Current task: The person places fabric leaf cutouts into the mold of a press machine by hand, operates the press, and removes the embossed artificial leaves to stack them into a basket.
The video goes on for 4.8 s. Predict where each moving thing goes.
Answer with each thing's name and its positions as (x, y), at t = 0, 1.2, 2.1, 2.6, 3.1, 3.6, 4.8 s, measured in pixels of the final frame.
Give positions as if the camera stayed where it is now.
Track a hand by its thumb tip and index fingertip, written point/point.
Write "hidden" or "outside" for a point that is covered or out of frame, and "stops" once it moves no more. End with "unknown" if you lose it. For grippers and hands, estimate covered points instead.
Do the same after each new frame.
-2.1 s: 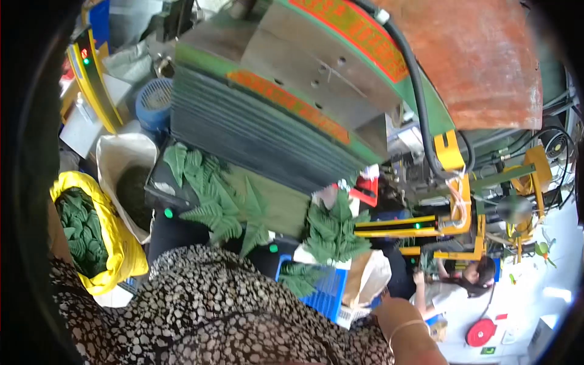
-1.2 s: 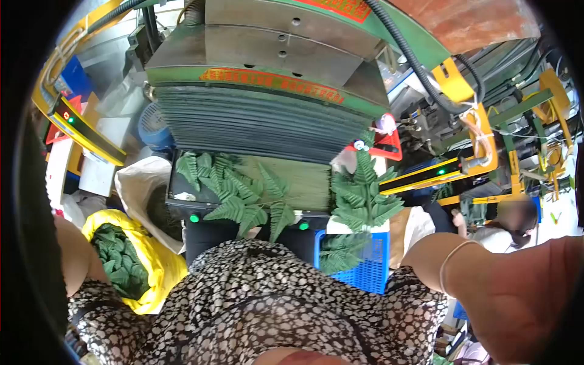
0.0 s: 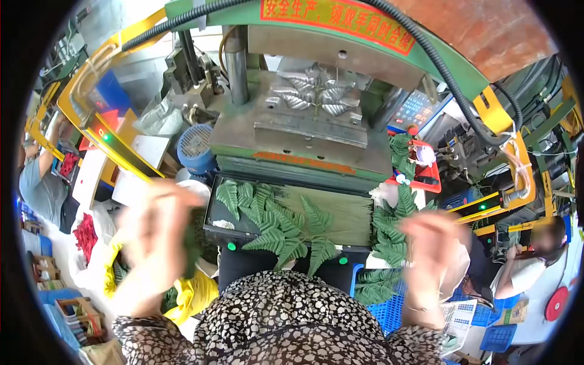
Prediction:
stack of green leaf cutouts: (191, 242) hidden (374, 194) hidden hidden hidden (416, 191)
left hand: (183, 207)/(184, 219) (200, 216)/(198, 224) (357, 210)/(352, 210) (389, 196)/(393, 183) (397, 192)/(394, 167) (396, 194)/(394, 168) (392, 183)/(392, 188)
right hand: (411, 234)/(415, 228) (439, 217)/(440, 216) (402, 171)/(395, 164) (405, 174)/(402, 166) (405, 176)/(404, 168) (406, 174)/(403, 168) (408, 176)/(406, 163)

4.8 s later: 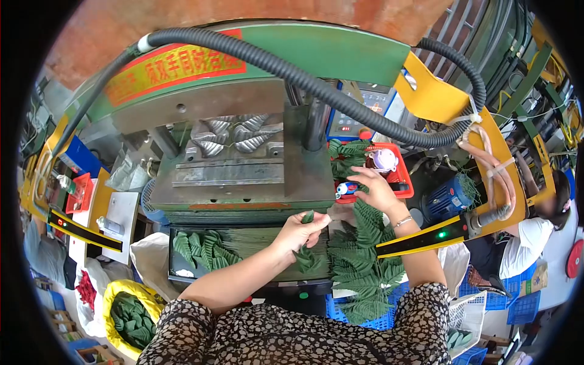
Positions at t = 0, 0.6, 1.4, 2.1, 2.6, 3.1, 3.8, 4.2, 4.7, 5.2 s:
stack of green leaf cutouts: (306, 248) (230, 280) (178, 289) (150, 291) (131, 291) (131, 291) (131, 291) (197, 273) (138, 272) (113, 274)
left hand: (325, 215)/(328, 219) (286, 226)/(294, 235) (230, 227)/(260, 244) (209, 233)/(246, 227) (218, 244)/(232, 220) (233, 269)/(237, 238) (206, 251)/(205, 257) (234, 269)/(234, 256) (215, 249)/(227, 244) (215, 244)/(229, 245)
right hand: (358, 193)/(352, 180) (339, 289)/(340, 290) (253, 238)/(253, 232) (227, 253)/(232, 226) (213, 246)/(222, 221) (243, 235)/(229, 225) (263, 234)/(255, 229) (250, 272)/(267, 269) (218, 274)/(223, 268) (218, 242)/(218, 239)

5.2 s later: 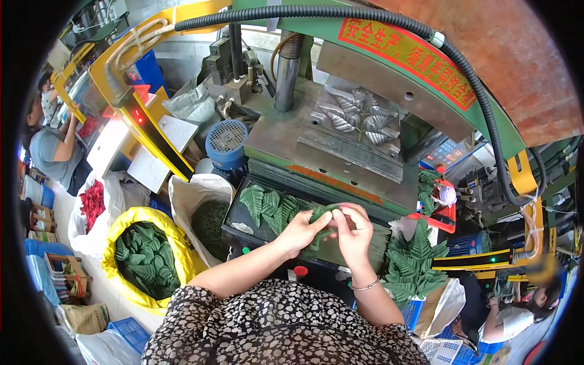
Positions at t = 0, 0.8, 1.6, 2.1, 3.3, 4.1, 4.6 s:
stack of green leaf cutouts: (319, 224) (308, 158) (304, 121) (303, 123) (331, 110) (330, 112) (352, 95)
green fabric leaf cutout: hidden (347, 119) (332, 114) (337, 112) stops
green fabric leaf cutout: hidden hidden hidden (378, 130) (348, 101) stops
left hand: (332, 214)/(339, 219) (328, 192)/(329, 194) (334, 168)/(331, 174) (330, 173)/(330, 183) (341, 175)/(348, 179) (339, 170)/(345, 176) (341, 164)/(344, 164)
right hand: (334, 212)/(335, 210) (349, 108)/(347, 107) (350, 120)/(348, 113) (383, 119)/(385, 111) (364, 141)/(364, 143) (387, 106)/(390, 101) (392, 126)/(394, 124)

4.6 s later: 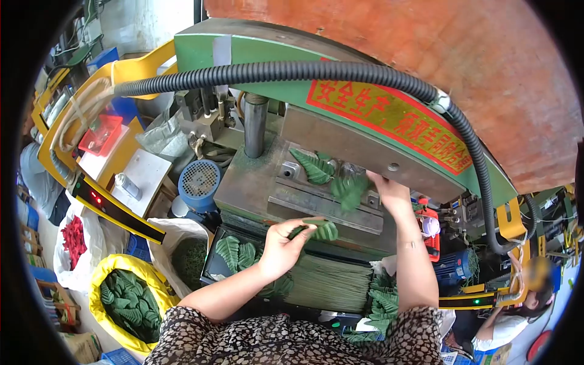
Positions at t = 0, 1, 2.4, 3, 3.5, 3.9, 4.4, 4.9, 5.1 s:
stack of green leaf cutouts: (318, 231) (318, 244) (335, 204) (311, 178) (251, 254) (213, 300) (215, 298) hidden hidden
green fabric leaf cutout: (349, 190) (356, 166) (356, 166) (356, 166) (356, 166) (356, 166) hidden hidden hidden
green fabric leaf cutout: hidden (327, 253) (356, 171) (353, 183) (353, 183) (353, 183) hidden hidden hidden
green artificial fern sprig: hidden hidden hidden hidden (333, 201) (292, 299) stops
left hand: (315, 228)/(319, 226) (325, 239)/(327, 237) (375, 185)/(369, 191) (318, 184)/(304, 180) (266, 255)/(254, 254) (226, 306)/(214, 302) (228, 303)/(217, 300) (216, 293)/(212, 292) (216, 294)/(215, 295)
right hand: (371, 174)/(374, 170) (327, 261)/(335, 248) (366, 185)/(367, 178) (382, 130)/(380, 123) (359, 235)/(355, 235) (336, 325)/(343, 324) (334, 324)/(343, 324) (319, 280)/(322, 279) (308, 265)/(309, 263)

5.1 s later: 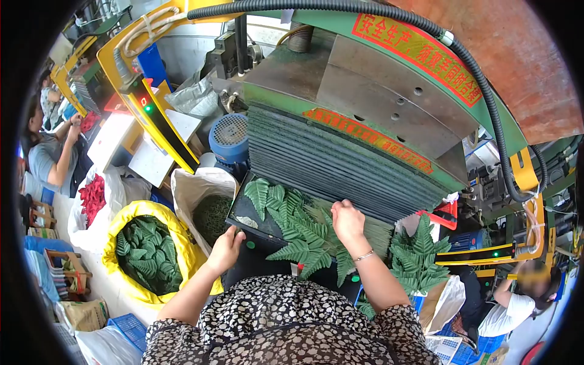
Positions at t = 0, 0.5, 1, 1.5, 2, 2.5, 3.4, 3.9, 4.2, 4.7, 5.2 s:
stack of green leaf cutouts: hidden hidden hidden hidden hidden hidden (198, 206) (193, 204) (196, 205) (192, 202) (192, 191)
bunch of artificial fern sprigs: (418, 257) (418, 257) (418, 257) (418, 257) (418, 257) (418, 257) (418, 257) (418, 257) (442, 251) (436, 276) (406, 344)
green artificial fern sprig: (312, 245) (312, 245) (312, 245) (312, 245) (312, 245) (315, 244) (416, 260) (416, 260) hidden hidden hidden
thin green stem wire: hidden (474, 192) (481, 195) (405, 99) (405, 99) hidden hidden hidden hidden hidden hidden
left hand: (241, 234)/(240, 235) (236, 220)/(236, 224) (230, 219)/(232, 227) (220, 198)/(224, 201) (228, 200)/(233, 203) (248, 211)/(245, 213) (211, 204)/(202, 204) (203, 203)/(195, 202) (205, 202)/(199, 200) (201, 202)/(195, 199) (203, 190)/(199, 195)
right hand: (335, 209)/(336, 208) (491, 184)/(491, 184) (502, 201)/(502, 201) (410, 115)/(419, 112) (410, 115)/(418, 113) (343, 245)/(344, 242) (445, 300)/(445, 299) (417, 295)/(426, 292) (396, 283)/(406, 286) (399, 299)/(405, 299) (368, 338)/(367, 339)

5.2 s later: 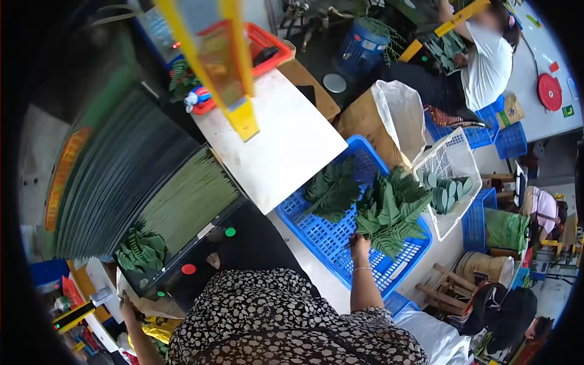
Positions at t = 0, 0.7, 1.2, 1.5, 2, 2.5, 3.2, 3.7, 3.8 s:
stack of green leaf cutouts: (122, 302) (107, 290) (163, 254) (131, 261) (58, 205) (58, 206) (61, 222) (74, 229) (75, 234)
bunch of artificial fern sprigs: (391, 212) (353, 213) (199, 283) (199, 283) (199, 283) hidden hidden hidden hidden
green fabric leaf cutout: hidden hidden hidden hidden (74, 180) (72, 168) (52, 186) stops
green fabric leaf cutout: hidden hidden hidden (127, 251) (79, 182) (82, 140) (59, 162) (46, 177) (46, 177)
left hand: (124, 294)/(127, 298) (109, 274)/(115, 273) (158, 238)/(163, 235) (126, 243)/(132, 240) (62, 171)/(61, 172) (61, 167)/(53, 163) (59, 224)/(63, 210) (63, 213)/(71, 207) (65, 212)/(73, 206)
right hand: (357, 229)/(357, 231) (334, 238)/(336, 239) (196, 237)/(193, 229) (136, 216)/(136, 213) (78, 150)/(79, 149) (77, 119)/(78, 112) (56, 143)/(56, 137) (53, 167)/(55, 162) (57, 207)/(59, 202)

